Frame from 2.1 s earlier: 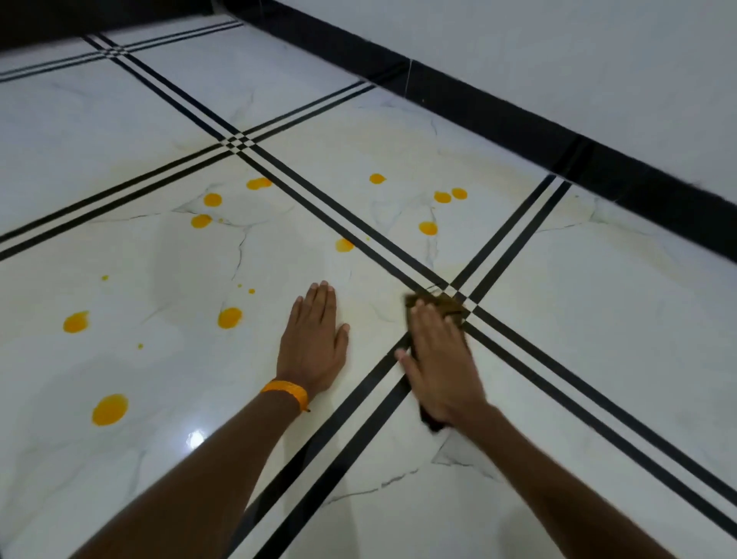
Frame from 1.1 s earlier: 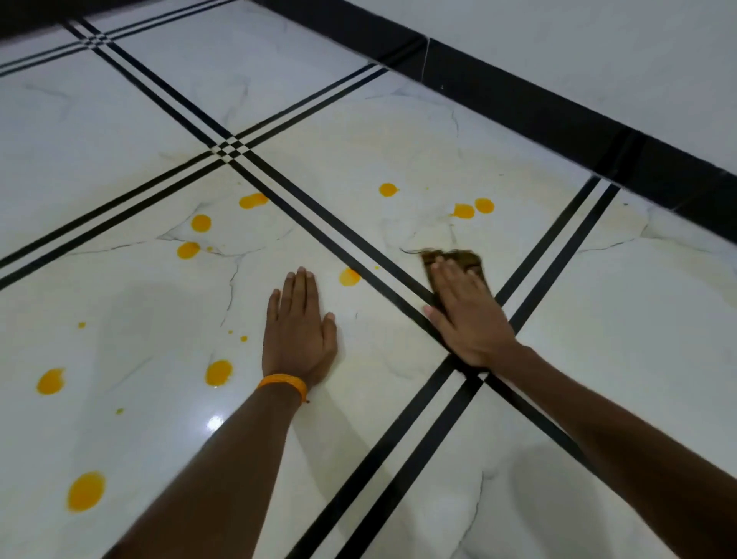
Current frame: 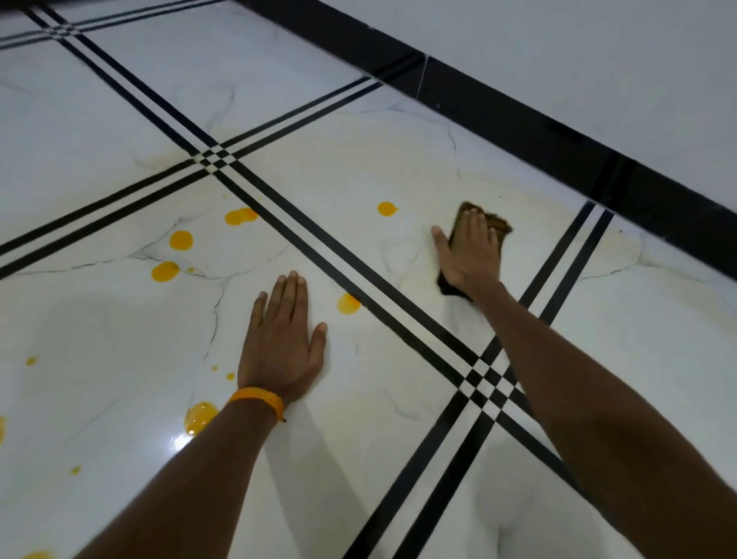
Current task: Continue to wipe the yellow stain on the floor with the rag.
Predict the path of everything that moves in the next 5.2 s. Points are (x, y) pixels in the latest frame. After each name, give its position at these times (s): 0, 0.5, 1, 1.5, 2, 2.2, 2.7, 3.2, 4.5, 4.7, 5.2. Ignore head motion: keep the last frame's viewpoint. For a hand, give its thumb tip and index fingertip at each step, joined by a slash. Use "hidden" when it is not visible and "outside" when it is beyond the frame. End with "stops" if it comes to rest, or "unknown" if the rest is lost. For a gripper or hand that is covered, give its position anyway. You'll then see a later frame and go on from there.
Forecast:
brown and black plaid rag: (473, 249) (417, 279) (391, 266) (430, 242) (393, 296) (410, 353) (426, 297) (390, 347) (263, 439) (283, 396) (163, 479)
left hand: (321, 323)/(299, 281) (320, 321)/(298, 279) (319, 320)/(298, 277) (318, 321)/(298, 279) (316, 323)/(298, 280) (313, 333)/(296, 295) (327, 403)/(304, 357) (325, 405)/(304, 359) outside/(165, 506) outside outside
right hand: (441, 220)/(473, 210) (383, 273)/(400, 240) (357, 267)/(361, 230) (394, 218)/(421, 207) (357, 283)/(375, 252) (381, 339)/(382, 300) (391, 281)/(411, 251) (344, 341)/(367, 295) (201, 470)/(212, 390) (217, 411)/(256, 341) (80, 521)/(126, 420)

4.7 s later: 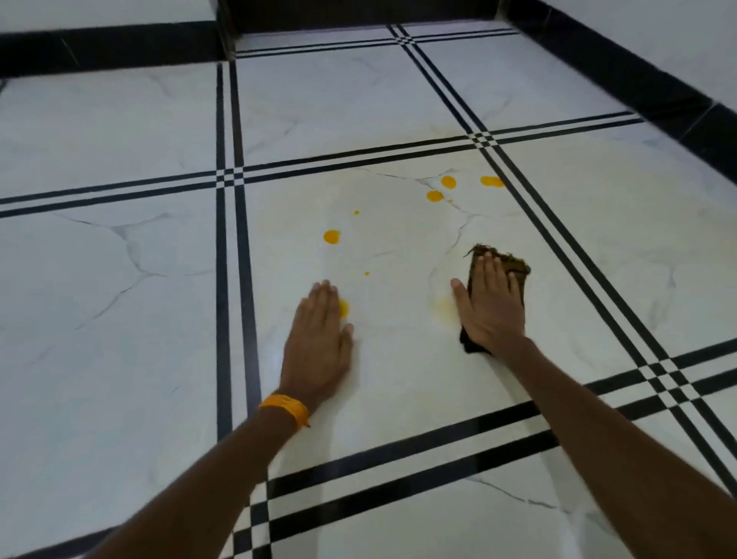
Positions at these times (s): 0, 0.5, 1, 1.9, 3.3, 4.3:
brown and black plaid rag: (494, 297) (408, 302) (355, 310) (326, 314) (459, 300) (491, 195)
left hand: (345, 325)/(329, 289) (265, 285)/(245, 256) (264, 282)/(247, 254) (264, 282)/(249, 255) (315, 270)/(307, 243) (359, 225)/(346, 202)
right hand: (459, 278)/(485, 258) (370, 294)/(397, 263) (314, 311)/(336, 274) (295, 322)/(303, 284) (441, 293)/(441, 263) (472, 176)/(486, 169)

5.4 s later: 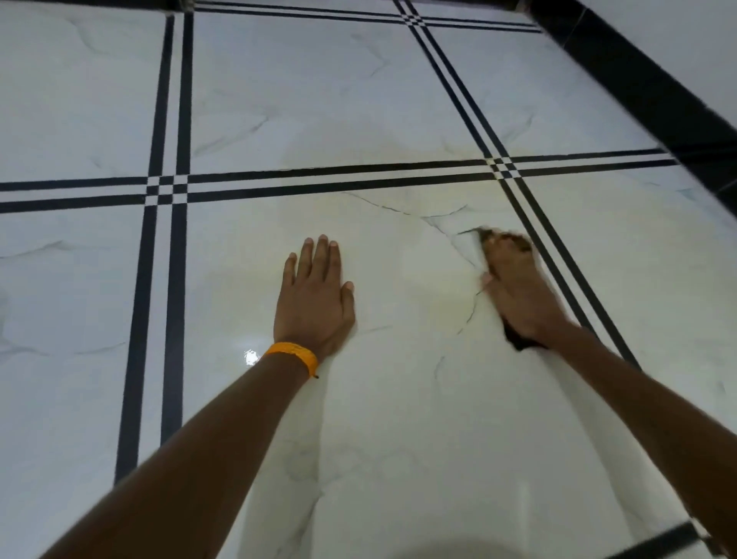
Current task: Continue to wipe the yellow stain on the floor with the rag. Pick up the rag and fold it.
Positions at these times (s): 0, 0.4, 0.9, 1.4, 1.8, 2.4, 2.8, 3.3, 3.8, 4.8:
brown and black plaid rag: (515, 287) (440, 335) (408, 268) (496, 338) (458, 435) (399, 337) (348, 376) (349, 378) (386, 401) (377, 380)
left hand: (344, 283)/(330, 244) (345, 282)/(330, 243) (341, 281)/(328, 243) (343, 283)/(330, 245) (306, 308)/(287, 276) (227, 359)/(217, 314) (232, 358)/(222, 312) (224, 388)/(231, 347) (288, 367)/(323, 304) (366, 378)/(332, 318)
right hand: (482, 277)/(490, 240) (407, 343)/(403, 294) (374, 257)/(383, 226) (463, 322)/(480, 285) (413, 425)/(434, 364) (355, 323)/(389, 282) (369, 367)/(370, 360) (365, 371)/(380, 366) (362, 339)/(366, 338) (527, 255)/(510, 252)

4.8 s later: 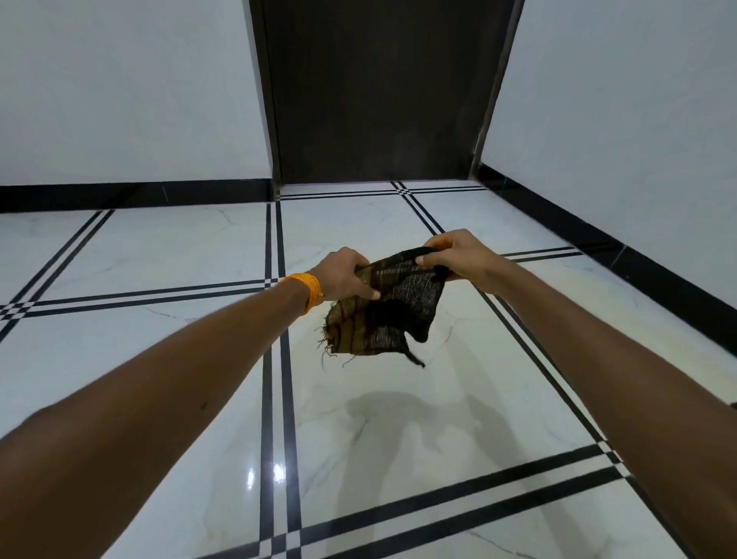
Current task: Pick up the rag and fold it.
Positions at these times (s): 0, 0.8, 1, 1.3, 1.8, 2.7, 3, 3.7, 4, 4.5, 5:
brown and black plaid rag: (386, 304) (381, 308) (398, 309) (386, 303) (391, 310) (389, 308) (418, 277) (405, 302) (393, 313) (396, 303) (403, 301)
left hand: (382, 296)/(371, 288) (387, 243)/(393, 253) (392, 261)/(380, 231) (372, 264)/(379, 234) (371, 266)/(374, 255) (364, 257)/(360, 270) (362, 227)/(370, 251) (370, 256)/(380, 239) (369, 262)/(375, 261) (372, 301)/(374, 290) (377, 292)/(374, 293)
right hand: (419, 262)/(418, 264) (466, 234)/(412, 251) (408, 292)/(398, 291) (422, 288)/(412, 283) (426, 289)/(428, 273) (442, 276)/(442, 280) (452, 248)/(443, 248) (446, 285)/(444, 262) (427, 298)/(427, 279) (430, 304)/(426, 274) (429, 277)/(435, 288)

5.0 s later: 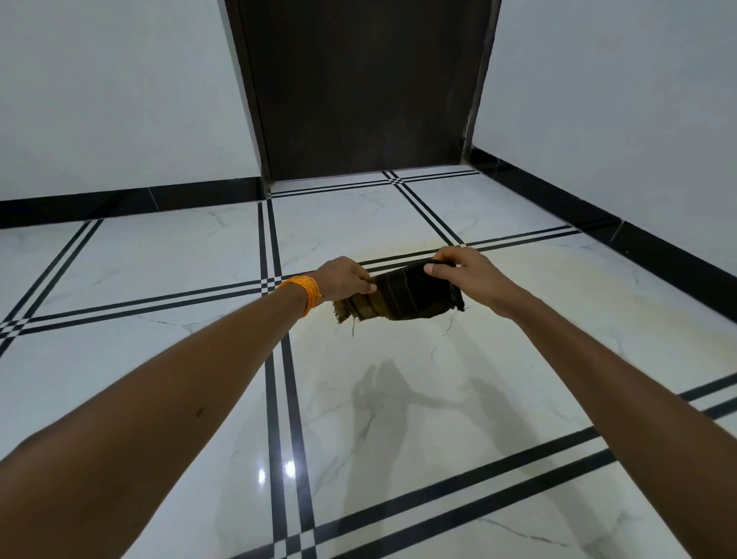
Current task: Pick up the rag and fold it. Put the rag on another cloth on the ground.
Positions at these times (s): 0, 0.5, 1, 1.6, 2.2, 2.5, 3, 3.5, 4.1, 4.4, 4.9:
brown and black plaid rag: (402, 293) (417, 295) (421, 292) (438, 280) outside hidden hidden hidden hidden hidden hidden
left hand: (374, 285)/(372, 287) (429, 288)/(430, 283) (433, 270)/(434, 263) (422, 259)/(429, 253) outside unknown
right hand: (427, 266)/(433, 277) (427, 243)/(426, 218) (429, 262)/(414, 275) (449, 260)/(444, 245) outside unknown

